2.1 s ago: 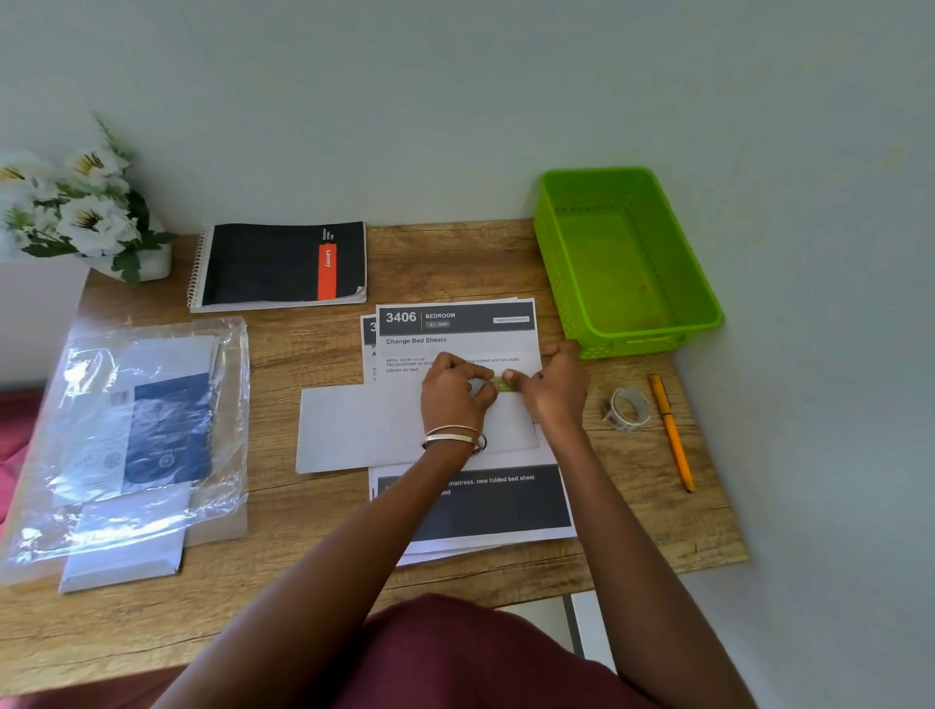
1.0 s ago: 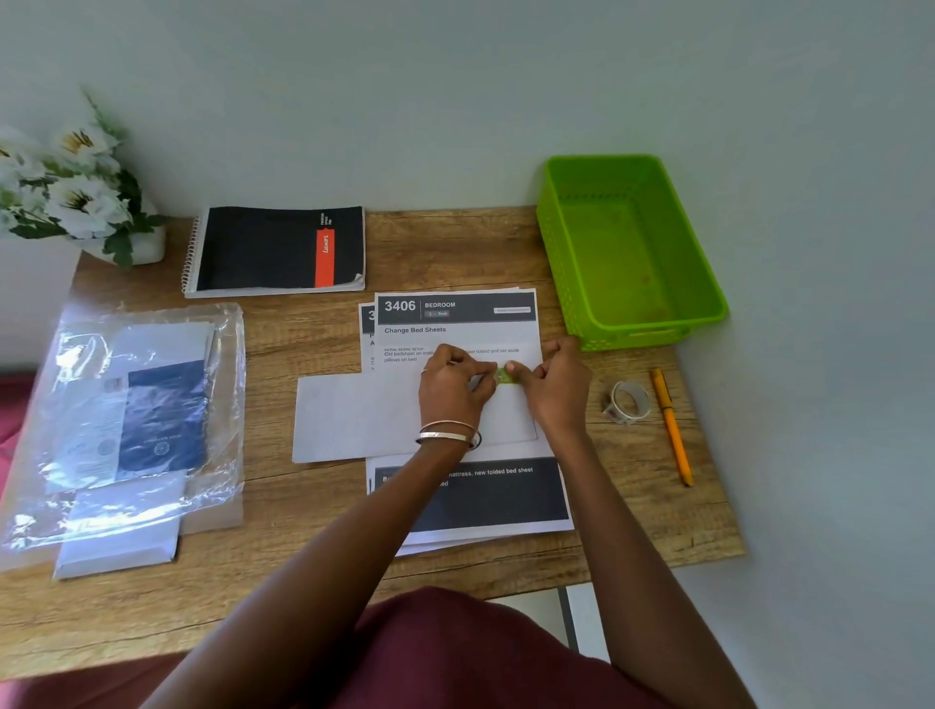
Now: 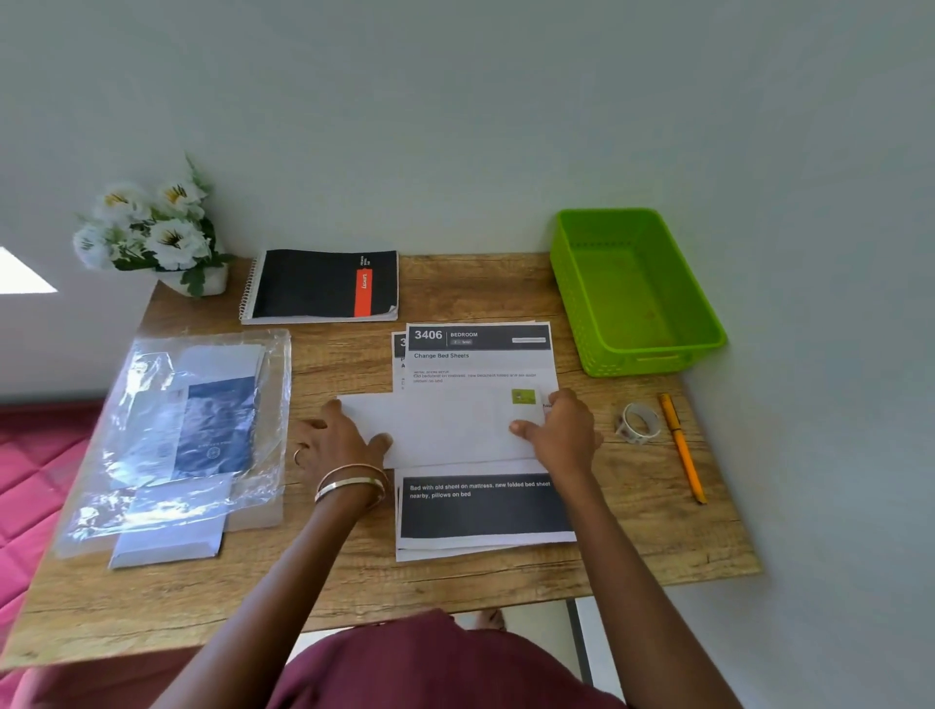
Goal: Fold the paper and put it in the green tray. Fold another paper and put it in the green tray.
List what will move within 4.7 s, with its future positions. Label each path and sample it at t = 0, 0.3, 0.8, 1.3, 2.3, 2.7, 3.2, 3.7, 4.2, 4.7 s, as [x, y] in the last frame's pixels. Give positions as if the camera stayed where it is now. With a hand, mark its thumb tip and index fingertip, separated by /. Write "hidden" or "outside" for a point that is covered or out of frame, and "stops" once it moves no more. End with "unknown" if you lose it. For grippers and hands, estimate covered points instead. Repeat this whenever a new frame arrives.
white envelope with green stamp: [443, 428] [446, 421] [492, 379] [671, 277] [640, 309] stops
printed paper sheet numbered 3406: [484, 471] [484, 471] [484, 471] [484, 471] [484, 471] [484, 427] [465, 433] [468, 454] stops
left hand: [387, 438]/[335, 408] [353, 398]/[345, 402] [386, 323]/[377, 331] [544, 250]/[545, 256] [438, 387]/[421, 360] [426, 394]/[400, 359] [416, 398]/[391, 355] [409, 416]/[403, 347] [418, 403]/[413, 379] [420, 399]/[403, 371]
right hand: [509, 422]/[549, 400] [510, 425]/[533, 405] [596, 374]/[595, 371] [730, 329]/[734, 324] [535, 383]/[543, 368] [508, 365]/[544, 331] [527, 345]/[523, 343] [554, 405]/[527, 384] [454, 400]/[447, 359] [531, 408]/[540, 368]

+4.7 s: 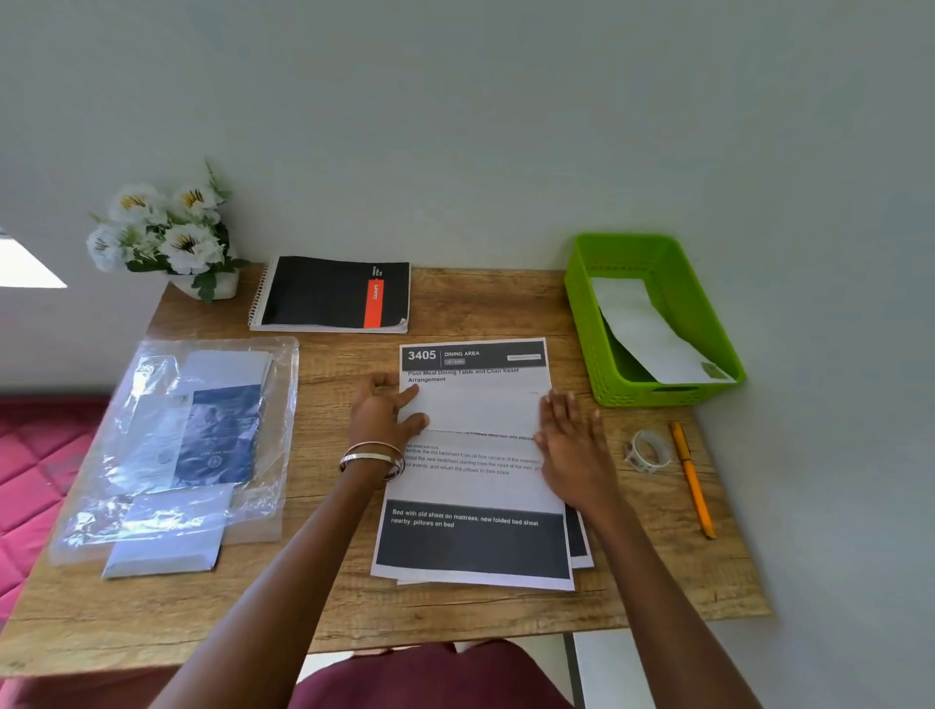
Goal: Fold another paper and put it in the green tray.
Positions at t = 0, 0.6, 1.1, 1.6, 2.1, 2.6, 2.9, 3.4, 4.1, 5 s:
printed paper sheet numbered 3406: [475, 479] [481, 476] [477, 474] [478, 446] [477, 443] [479, 447] [480, 446] [477, 426] [469, 419] [484, 423]
left hand: [426, 416]/[410, 386] [420, 420]/[431, 400] [443, 421]/[436, 409] [451, 462]/[432, 414] [437, 490]/[432, 408] [437, 491]/[445, 422] [439, 490]/[448, 423] [410, 406]/[440, 413] [422, 431]/[422, 397] [437, 447]/[439, 395]
right hand: [539, 430]/[550, 389] [540, 569]/[531, 508] [524, 549]/[515, 543] [522, 459]/[526, 441] [450, 492]/[476, 439] [538, 513]/[530, 480] [539, 531]/[518, 475] [524, 449]/[509, 433] [501, 423]/[487, 392] [512, 450]/[554, 395]

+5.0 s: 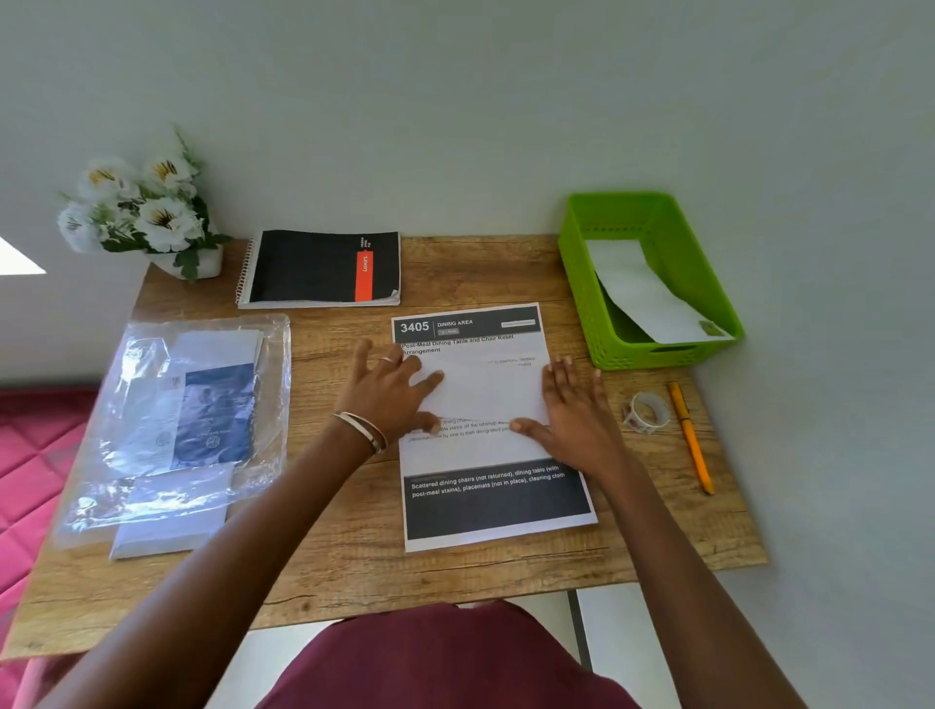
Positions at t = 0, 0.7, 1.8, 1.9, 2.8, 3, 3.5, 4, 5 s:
printed paper sheet numbered 3406: [482, 392] [493, 373] [445, 402] stops
plain white envelope: [183, 487] [183, 487] [183, 487] [183, 487] [183, 487] [183, 487] [183, 487] [162, 507] [280, 461]
left hand: [435, 418]/[435, 365] [426, 348]/[414, 310] [396, 414]/[406, 391] [395, 415]/[404, 393] [222, 525]/[219, 513] [128, 559]/[138, 547] [101, 563]/[111, 525] [102, 554]/[118, 512] [193, 521]/[199, 390]
right hand: [511, 417]/[551, 361] [557, 365]/[559, 359] [468, 410]/[464, 376] [490, 408]/[494, 377] [375, 454]/[374, 441] [239, 541]/[253, 524] [194, 566]/[198, 558] [187, 580]/[179, 571] [334, 397]/[314, 382]

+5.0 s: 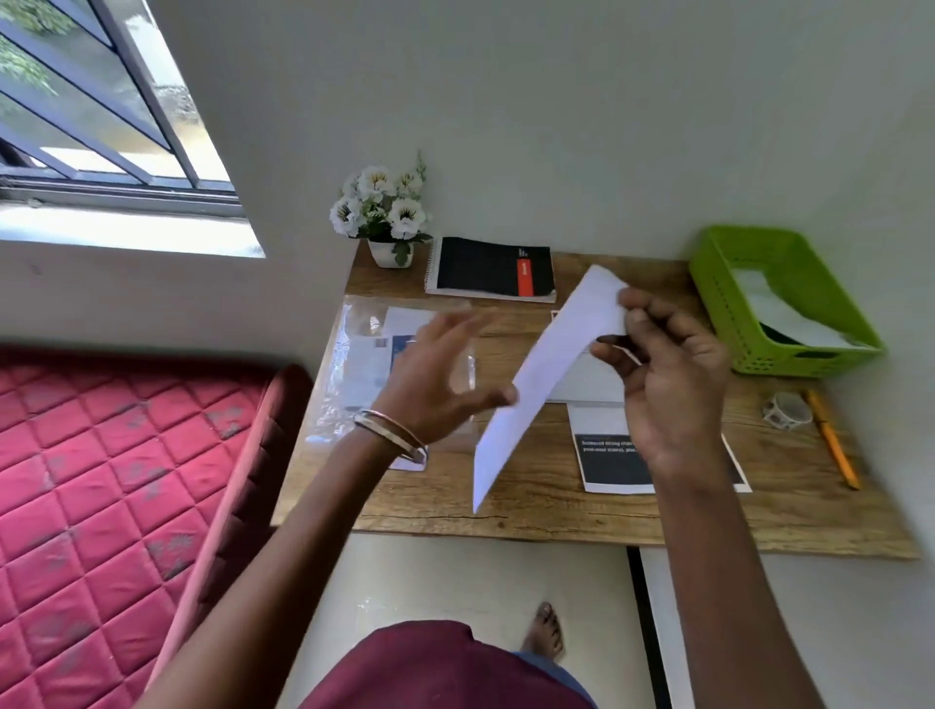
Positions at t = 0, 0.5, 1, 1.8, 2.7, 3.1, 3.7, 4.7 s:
printed paper sheet numbered 3406: [592, 380] [592, 380] [592, 380] hidden hidden hidden hidden [626, 386]
plain white envelope: [541, 377] [576, 392] [627, 394] [593, 389] [581, 395] [588, 395] [585, 395] [534, 369]
left hand: [521, 391]/[495, 315] [599, 348]/[607, 347] [676, 446]/[654, 316] [620, 423]/[623, 325] [617, 425]/[610, 344] [623, 427]/[615, 347] [610, 436]/[611, 343] [579, 395]/[560, 324]
right hand: [630, 314]/[625, 299] [694, 344]/[706, 332] [711, 362]/[716, 362] [657, 381]/[655, 361] [684, 369]/[695, 354] [673, 360]/[668, 381] [657, 373]/[651, 362] [633, 380]/[675, 380]

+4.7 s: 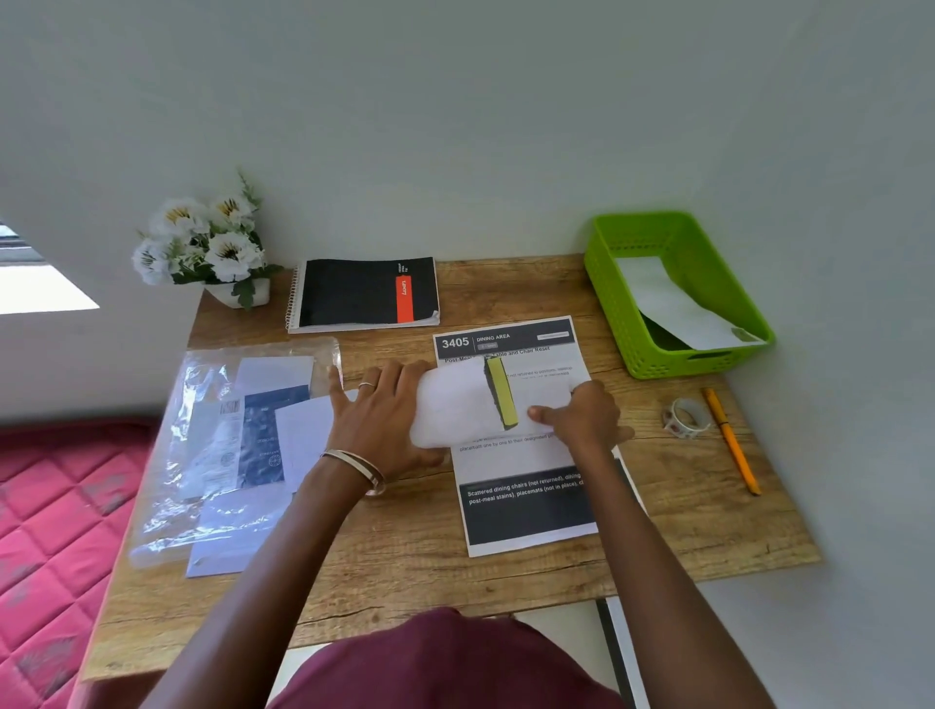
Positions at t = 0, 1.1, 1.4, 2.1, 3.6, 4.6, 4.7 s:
printed paper sheet numbered 3406: [529, 405] [599, 383] [592, 387] [555, 389] hidden hidden hidden
plain white envelope: [409, 417] [398, 416] [401, 419] [430, 430] [458, 435] [467, 450] [469, 450]
left hand: [454, 447]/[427, 364] [453, 443]/[424, 358] [454, 443]/[424, 360] [479, 458]/[453, 368] [506, 465]/[480, 359] [508, 339]/[506, 340] [510, 343]/[506, 342]
right hand: [526, 406]/[573, 398] [659, 389]/[671, 377] [654, 386]/[663, 372] [568, 383]/[600, 352] [505, 421]/[502, 406] [536, 382]/[534, 369] [531, 381]/[543, 353]

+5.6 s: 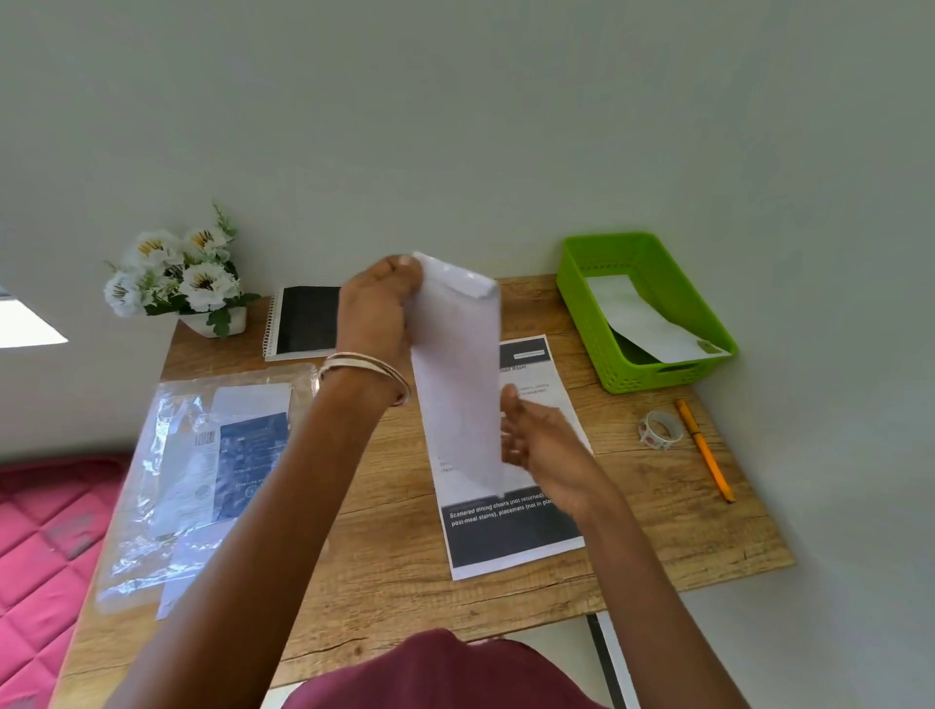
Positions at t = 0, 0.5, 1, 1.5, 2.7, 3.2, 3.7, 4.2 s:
plain white envelope: [457, 373] [458, 408] [463, 446] [450, 451] stops
small tape roll: [660, 430] [660, 430] [660, 430] [660, 430] [670, 434] [625, 434] [600, 445] [622, 450]
left hand: [414, 266]/[428, 270] [356, 339]/[376, 334] [384, 430]/[359, 404] [450, 460]/[443, 421] [551, 450]/[554, 434] [596, 426]/[595, 418] [560, 422]/[558, 425] [532, 414]/[540, 419]
right hand: [504, 387]/[479, 404] [530, 422]/[547, 388] [529, 419]/[542, 390] [461, 439]/[458, 405] [673, 452]/[662, 431] [591, 452]/[598, 442] [576, 456]/[583, 447] [611, 451]/[609, 444]

